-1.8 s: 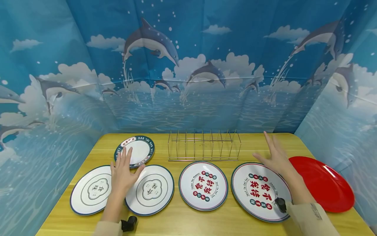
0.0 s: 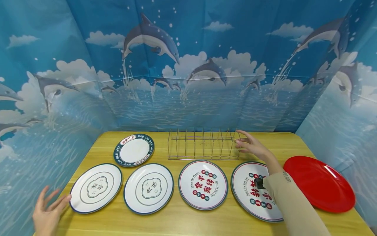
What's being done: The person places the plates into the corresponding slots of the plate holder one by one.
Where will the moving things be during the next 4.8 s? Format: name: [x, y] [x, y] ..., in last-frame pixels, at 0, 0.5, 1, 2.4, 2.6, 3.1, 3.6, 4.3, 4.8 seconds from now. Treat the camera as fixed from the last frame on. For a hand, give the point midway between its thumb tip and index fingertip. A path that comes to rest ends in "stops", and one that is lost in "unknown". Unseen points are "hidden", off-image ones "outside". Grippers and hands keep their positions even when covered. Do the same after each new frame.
white plate with blue rim and flower outline: [96, 188] [96, 188] [96, 188] [96, 184] [94, 182] [92, 168] [115, 150] [165, 133] [191, 127]
left hand: [64, 190] [74, 190] [84, 191] [78, 187] [76, 185] [75, 171] [100, 150] [154, 128] [184, 121]

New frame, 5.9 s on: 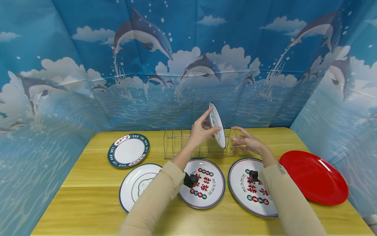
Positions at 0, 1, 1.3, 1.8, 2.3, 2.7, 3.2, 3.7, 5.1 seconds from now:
white plate with blue rim and flower outline: [217, 125] [221, 133] stops
left hand: [221, 117] [232, 127] [231, 127] [225, 128] [195, 132] [168, 136] [135, 147] [114, 155] [121, 157]

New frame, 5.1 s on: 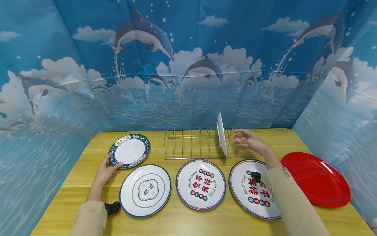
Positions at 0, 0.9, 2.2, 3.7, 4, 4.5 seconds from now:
small plate with dark green lettered rim: [129, 151] [127, 152] [119, 142] [186, 124] [197, 123] [205, 125]
left hand: [122, 158] [118, 160] [108, 142] [180, 117] [191, 117] [207, 117]

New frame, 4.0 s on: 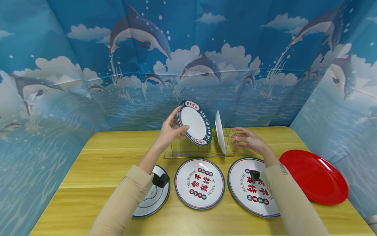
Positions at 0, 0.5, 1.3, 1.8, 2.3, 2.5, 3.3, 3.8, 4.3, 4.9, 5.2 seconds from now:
small plate with dark green lettered rim: [195, 123] [204, 124] [211, 131] stops
left hand: [190, 116] [205, 117] [220, 125] [221, 127] [217, 128] [209, 129] [164, 150] [134, 165] [127, 180] [130, 191] [132, 191]

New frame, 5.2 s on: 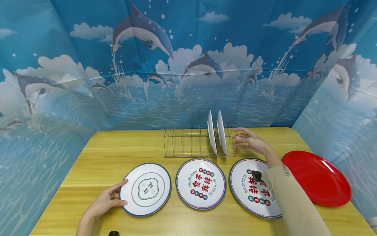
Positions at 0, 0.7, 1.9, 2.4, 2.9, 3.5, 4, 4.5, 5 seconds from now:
white plate with blue rim and flower outline: [145, 189] [146, 185] [134, 163] [143, 146] [162, 133] [188, 124] [198, 124] [202, 128] [203, 130]
left hand: [133, 191] [133, 184] [121, 161] [133, 142] [155, 128] [185, 119] [201, 118] [210, 122] [212, 125]

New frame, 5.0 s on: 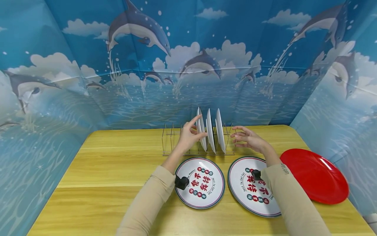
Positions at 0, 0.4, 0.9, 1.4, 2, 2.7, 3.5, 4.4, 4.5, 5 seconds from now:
smaller white plate with red characters: [200, 183] [200, 183] [200, 183] [200, 183] [200, 183] [199, 183] [199, 184] [192, 182] [191, 182] [175, 171]
left hand: [210, 124] [211, 126] [208, 126] [194, 140] [182, 167] [186, 180] [188, 182] [180, 177] [178, 176] [165, 163]

